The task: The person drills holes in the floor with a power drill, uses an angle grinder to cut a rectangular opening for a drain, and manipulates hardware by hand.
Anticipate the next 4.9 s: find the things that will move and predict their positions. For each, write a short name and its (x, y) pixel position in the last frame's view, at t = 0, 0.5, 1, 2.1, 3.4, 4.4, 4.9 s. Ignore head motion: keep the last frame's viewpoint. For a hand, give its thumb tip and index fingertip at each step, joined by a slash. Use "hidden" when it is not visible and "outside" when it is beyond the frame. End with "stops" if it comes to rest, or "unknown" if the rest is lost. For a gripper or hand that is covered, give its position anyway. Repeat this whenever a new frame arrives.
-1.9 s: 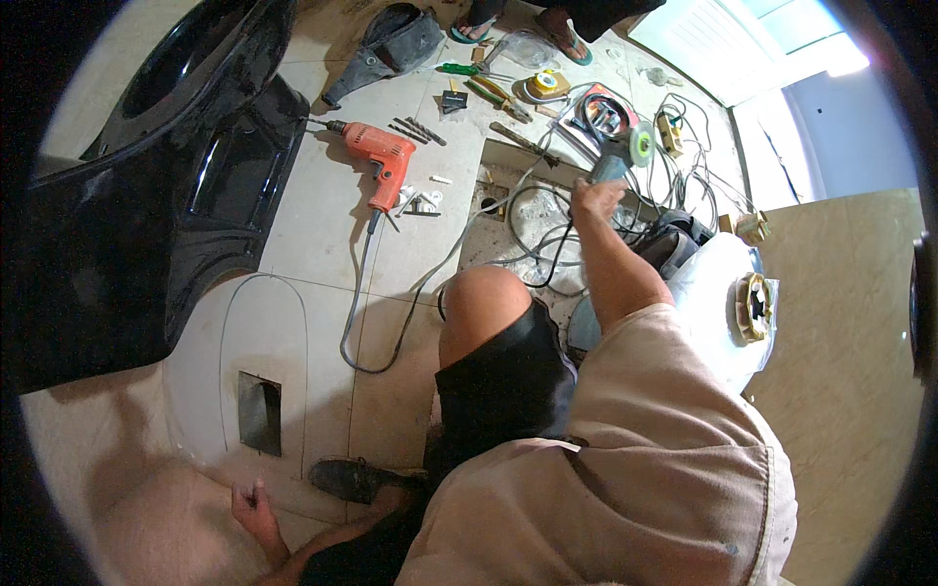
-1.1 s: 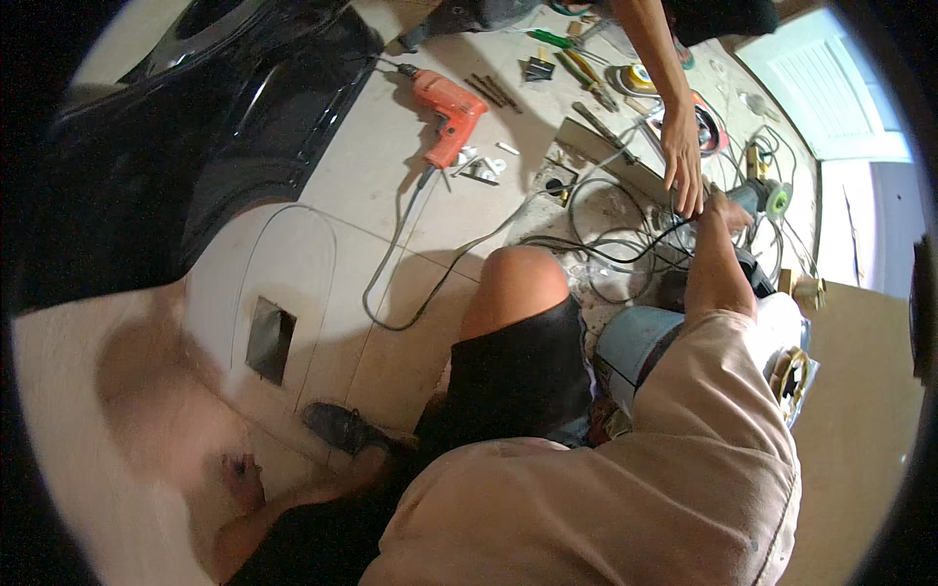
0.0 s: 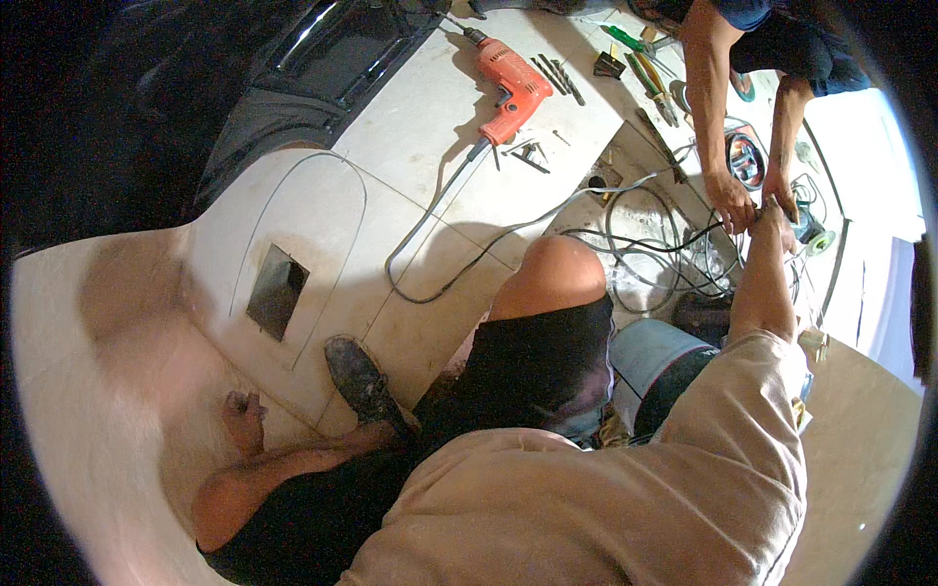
orange power drill: (514, 79) (514, 79) (510, 64) (407, 176) (273, 367) (243, 358) (247, 354)
angle grinder with green disc: (808, 231) (863, 244) stops
left hand: (251, 390)/(248, 404) (258, 383)/(256, 397) (259, 371)/(262, 387) (188, 467)/(201, 462) (290, 326)/(308, 312) (277, 331)/(295, 321) (288, 326)/(307, 313)
right hand: (767, 195)/(784, 245) (810, 195)/(832, 236) (514, 96)/(530, 80) (476, 161)/(486, 126) (380, 361)/(377, 320) (320, 357)/(315, 332) (315, 354)/(307, 331)

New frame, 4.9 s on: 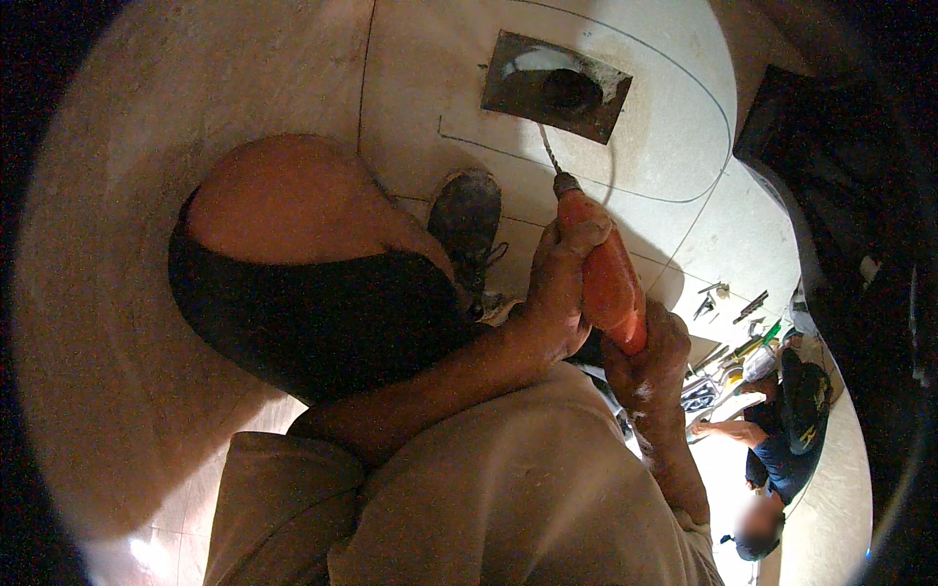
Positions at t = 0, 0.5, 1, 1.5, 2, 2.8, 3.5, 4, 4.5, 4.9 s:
orange power drill: (608, 272) (569, 208) (573, 213) (572, 219) (571, 216) (594, 265) stops
left hand: (599, 231)/(601, 222) (652, 268)/(630, 216) (661, 294)/(639, 274) (646, 291)/(632, 281) (648, 289)/(632, 275) (568, 181)/(579, 208) (576, 185)/(587, 214) (587, 186)/(587, 208) (599, 210)/(590, 214) (597, 205)/(590, 211)

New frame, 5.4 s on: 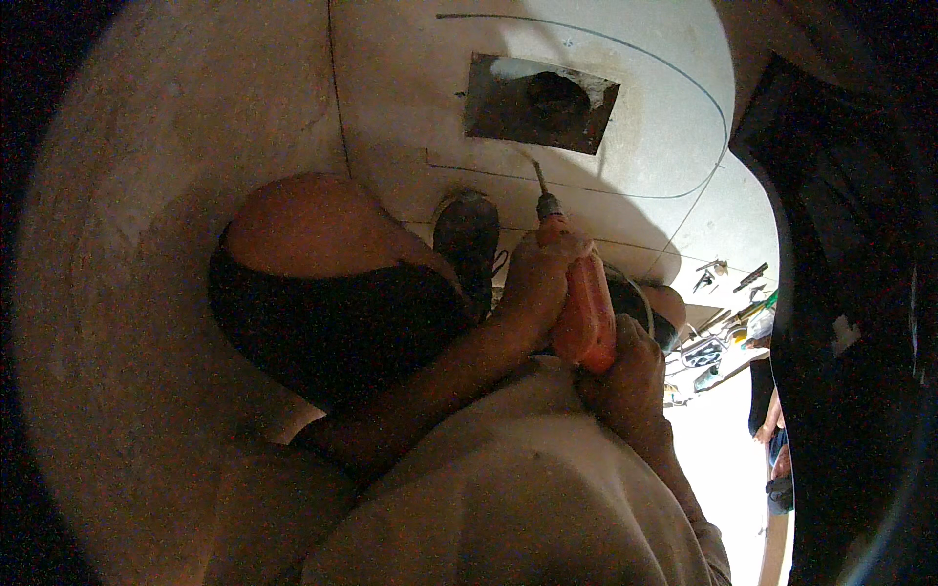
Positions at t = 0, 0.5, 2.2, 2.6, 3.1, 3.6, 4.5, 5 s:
orange power drill: (585, 300) (585, 297) (561, 248) (560, 247) (560, 247) (559, 247) (560, 244) (566, 253)
left hand: (584, 240)/(582, 244) (575, 237)/(579, 244) (596, 314)/(612, 306) (595, 323)/(608, 312) (594, 320)/(607, 306) (593, 318)/(605, 307) (598, 323)/(612, 310) (614, 333)/(626, 323)
right hand: (589, 355)/(607, 338) (588, 357)/(609, 333) (586, 335)/(601, 325) (579, 341)/(599, 327) (581, 339)/(600, 318) (579, 338)/(598, 318) (584, 338)/(599, 328) (576, 344)/(595, 326)

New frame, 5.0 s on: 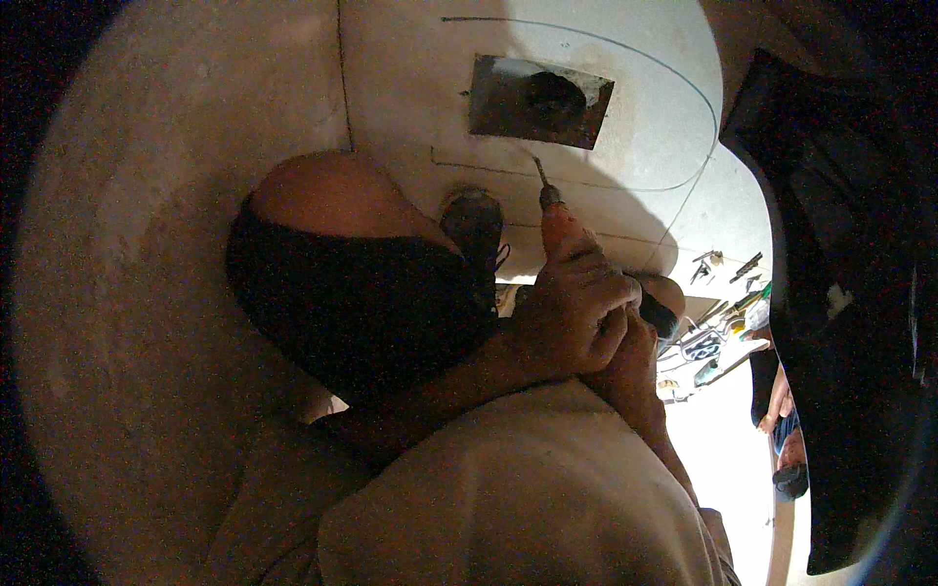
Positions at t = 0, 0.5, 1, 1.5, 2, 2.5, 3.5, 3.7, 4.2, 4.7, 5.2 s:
left hand: (618, 310)/(630, 299) (596, 292)/(608, 280) (593, 291)/(610, 281) (606, 297)/(619, 285) (605, 295)/(620, 286) (609, 299)/(622, 289) (609, 299)/(621, 289) (610, 301)/(621, 290) (605, 302)/(618, 291) (602, 298)/(615, 284) (612, 299)/(626, 284)

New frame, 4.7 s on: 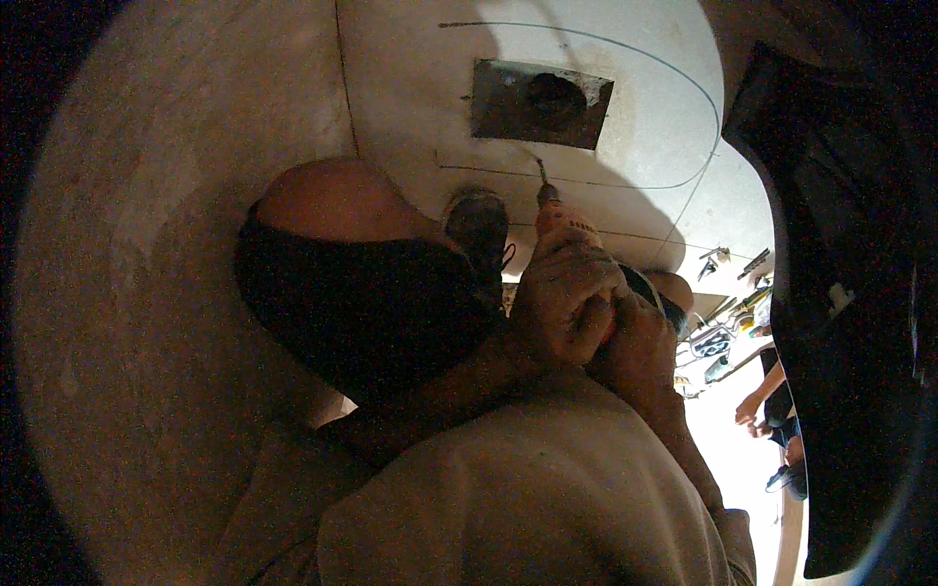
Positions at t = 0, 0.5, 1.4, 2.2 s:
left hand: (605, 296)/(616, 282) (615, 296)/(628, 282) (609, 288)/(623, 283) (633, 300)/(645, 286)

